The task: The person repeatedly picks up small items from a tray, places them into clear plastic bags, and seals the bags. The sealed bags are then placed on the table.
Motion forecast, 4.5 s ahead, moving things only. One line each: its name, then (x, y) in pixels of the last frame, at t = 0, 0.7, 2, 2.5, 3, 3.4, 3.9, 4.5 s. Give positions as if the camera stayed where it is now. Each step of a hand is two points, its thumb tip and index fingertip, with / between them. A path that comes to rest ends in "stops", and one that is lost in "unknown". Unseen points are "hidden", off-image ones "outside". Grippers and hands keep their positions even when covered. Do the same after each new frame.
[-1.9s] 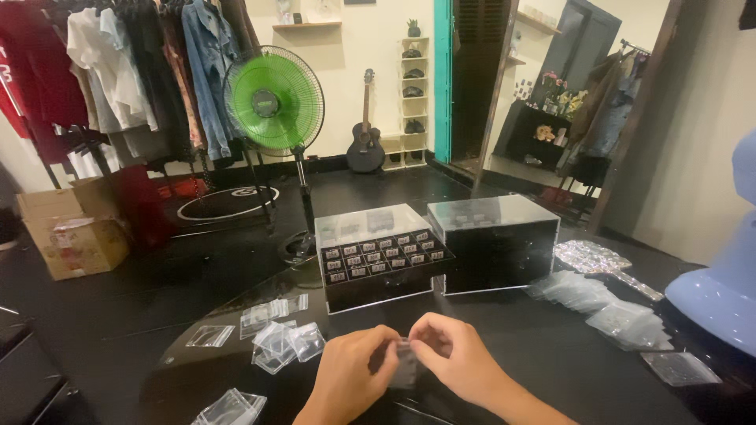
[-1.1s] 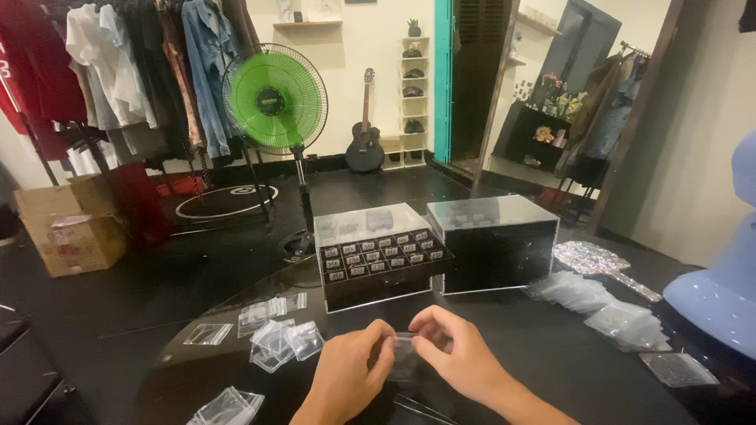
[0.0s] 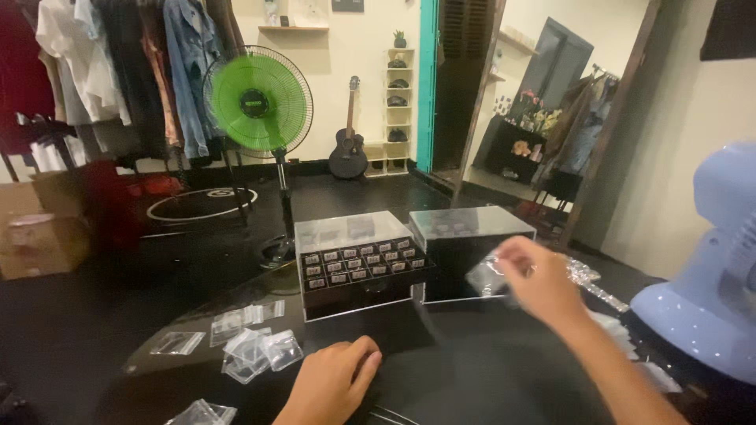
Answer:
small clear zip bag: hidden hidden (268, 321) (387, 365) (403, 353) (400, 355) (404, 364) (405, 356)
left hand: (376, 359)/(372, 362) (332, 354)/(318, 372) (254, 315)/(260, 312) (382, 357)/(393, 348) (424, 372)/(409, 338) (410, 375)/(410, 330) (406, 378)/(412, 340) (408, 358)/(404, 343)
right hand: (499, 261)/(495, 259) (525, 278)/(520, 282) (473, 297)/(472, 307) (402, 347)/(399, 353) (415, 337)/(419, 349) (411, 346)/(417, 359) (402, 358)/(423, 366) (421, 338)/(422, 344)

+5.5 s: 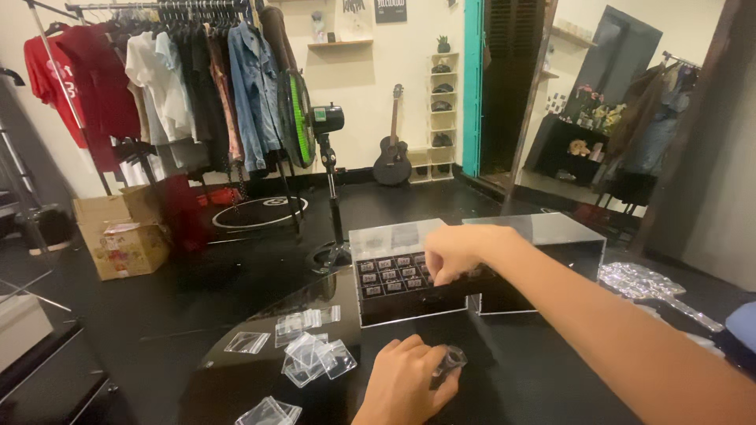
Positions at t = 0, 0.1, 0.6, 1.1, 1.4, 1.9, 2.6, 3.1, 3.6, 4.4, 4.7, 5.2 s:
small clear zip bag: (448, 361) (447, 363) (447, 363) (445, 364) (444, 365) (445, 363) (441, 363) (439, 360) (450, 365) (456, 387) stops
left hand: (452, 371)/(444, 365) (454, 371)/(451, 363) (452, 369)/(442, 368) (451, 372)/(443, 367) (450, 370)/(443, 366) (451, 369)/(431, 375) (449, 369)/(432, 372) (447, 363)/(431, 371) (464, 377)/(446, 355) (458, 372)/(440, 383) (448, 366)/(439, 380) (438, 372)/(432, 385)
right hand: (442, 283)/(447, 285) (438, 284)/(448, 286) (439, 278)/(446, 289) (439, 283)/(440, 293) (442, 282)/(439, 291) (442, 286)/(446, 293) (437, 284)/(441, 288) (446, 335)/(449, 340) (456, 357)/(454, 360) (455, 368)/(455, 374) stops

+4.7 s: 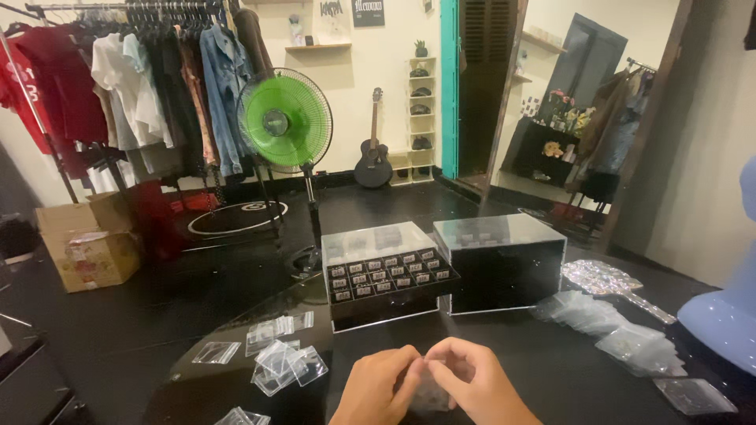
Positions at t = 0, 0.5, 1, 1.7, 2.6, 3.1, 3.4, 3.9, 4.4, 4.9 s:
small clear zip bag: (429, 385) (427, 385) (430, 381) (429, 385) (429, 383) (428, 384) (428, 380) (425, 381) (429, 387) (553, 297)
left hand: (421, 365)/(412, 379) (411, 371)/(405, 385) (423, 365)/(421, 369) (426, 369)/(422, 376) (416, 368)/(415, 374) (418, 369)/(414, 378) (416, 365)/(413, 375) (412, 361)/(409, 375) (421, 372)/(419, 378) (416, 366)/(418, 359)
right hand: (428, 363)/(425, 371) (429, 362)/(425, 368) (436, 359)/(435, 369) (435, 366)/(432, 371) (438, 365)/(437, 372) (435, 361)/(429, 374) (441, 359)/(438, 372) (440, 357)/(436, 371) (436, 368)/(438, 379) (566, 281)/(563, 283)

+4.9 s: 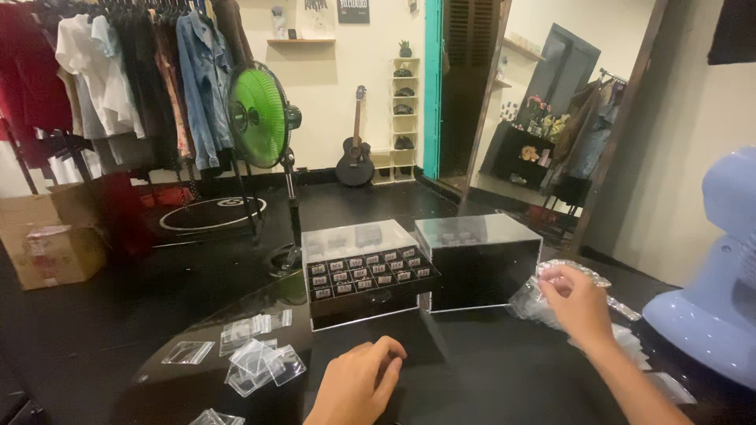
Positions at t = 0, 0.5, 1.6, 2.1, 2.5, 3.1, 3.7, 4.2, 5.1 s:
small clear zip bag: hidden hidden hidden hidden (267, 349) (319, 335) (404, 381) (411, 384) (413, 386)
left hand: (396, 365)/(398, 358) (395, 375)/(397, 371) (340, 349)/(329, 377) (250, 361)/(254, 352) (279, 356)/(271, 357) (294, 323)/(306, 322) (399, 355)/(400, 353) (405, 368)/(401, 372) (426, 389)/(427, 359)
right hand: (542, 282)/(539, 284) (548, 289)/(551, 294) (518, 290)/(518, 276) (463, 329)/(460, 320) (461, 333)/(456, 326) (427, 346)/(427, 359) (417, 366)/(421, 364) (412, 371)/(413, 380) (411, 381)/(416, 386)

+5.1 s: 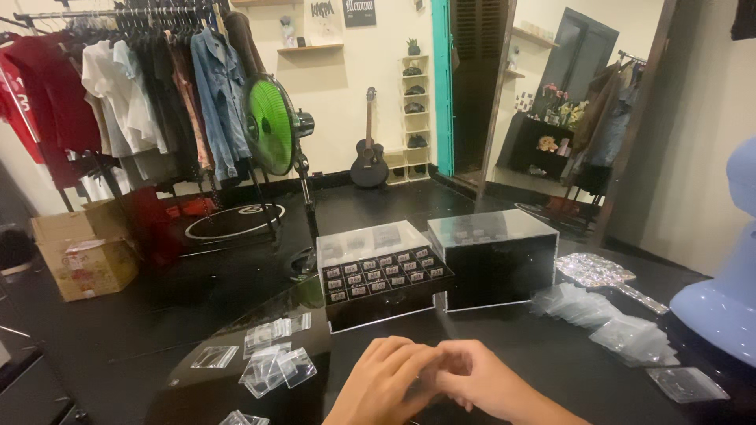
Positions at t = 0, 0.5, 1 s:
small clear zip bag: (425, 381) (420, 373) (418, 360)
left hand: (438, 383)/(437, 354) (435, 375)/(425, 353) (423, 368)/(416, 346)
right hand: (423, 377)/(429, 381) (421, 368)/(442, 380) (443, 329)/(448, 337)

